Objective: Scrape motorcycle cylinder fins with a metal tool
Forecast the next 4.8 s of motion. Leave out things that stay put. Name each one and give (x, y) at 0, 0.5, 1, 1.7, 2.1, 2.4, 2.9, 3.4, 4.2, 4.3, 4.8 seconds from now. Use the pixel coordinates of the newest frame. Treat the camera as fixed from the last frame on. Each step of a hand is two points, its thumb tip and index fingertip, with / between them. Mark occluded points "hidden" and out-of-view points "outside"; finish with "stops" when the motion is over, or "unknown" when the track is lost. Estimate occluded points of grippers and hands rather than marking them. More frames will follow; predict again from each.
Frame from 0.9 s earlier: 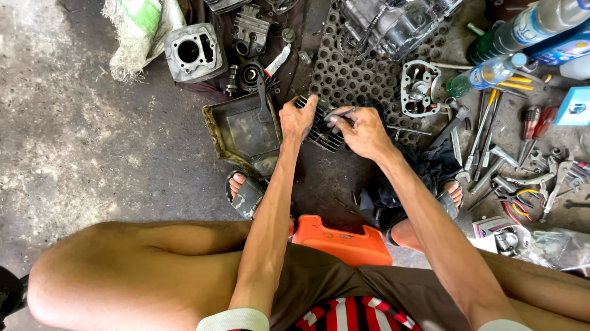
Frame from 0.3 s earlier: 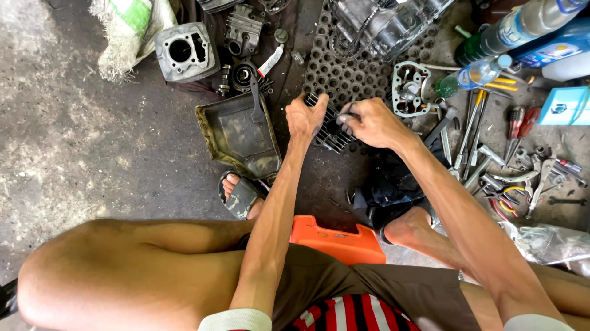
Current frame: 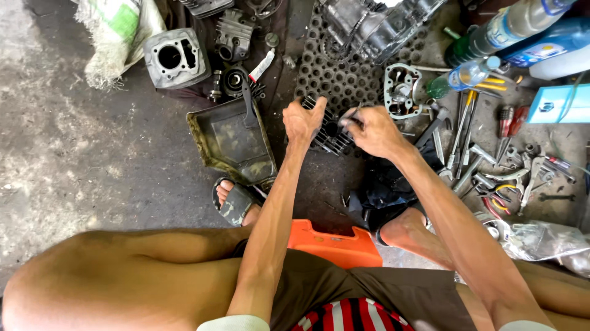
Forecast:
black finned cylinder head: (327, 128) (341, 127) (336, 124) (334, 124) (322, 122) (319, 124) (320, 120) (324, 123) stops
thin metal scraping tool: (350, 117) (374, 115) (370, 109) (360, 113) (358, 121) (346, 123) (343, 123) (349, 119) (371, 108) (358, 117) (350, 114)
left hand: (321, 101)/(313, 106) (337, 99)/(324, 105) (327, 97)/(319, 105) (328, 100)/(320, 108) (313, 96)/(307, 105) stops
right hand: (342, 126)/(341, 123) (364, 112)/(360, 112) (361, 109)/(354, 112) (352, 119)/(346, 121) (347, 121)/(342, 118) (332, 124)/(329, 121) (339, 119)/(332, 115) (339, 115)/(334, 114) (360, 104)/(355, 102) (344, 116)/(341, 115) (341, 113)/(336, 112)

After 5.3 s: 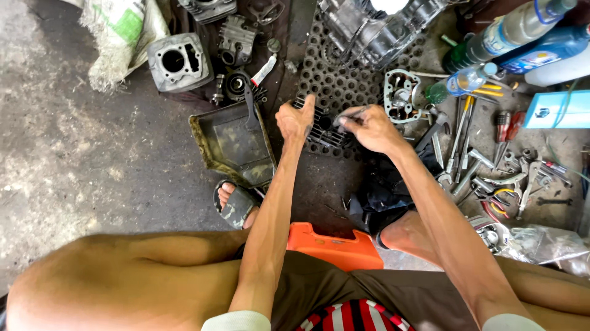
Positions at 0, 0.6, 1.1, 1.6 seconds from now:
black finned cylinder head: (322, 124) (319, 118) (337, 108) (316, 115)
left hand: (310, 99)/(302, 108) (306, 93)/(297, 105) (318, 86)/(308, 97) (305, 96)/(296, 97)
right hand: (342, 129)/(337, 129) (366, 157)/(359, 136) (332, 128)/(357, 91) (320, 174)/(328, 160)

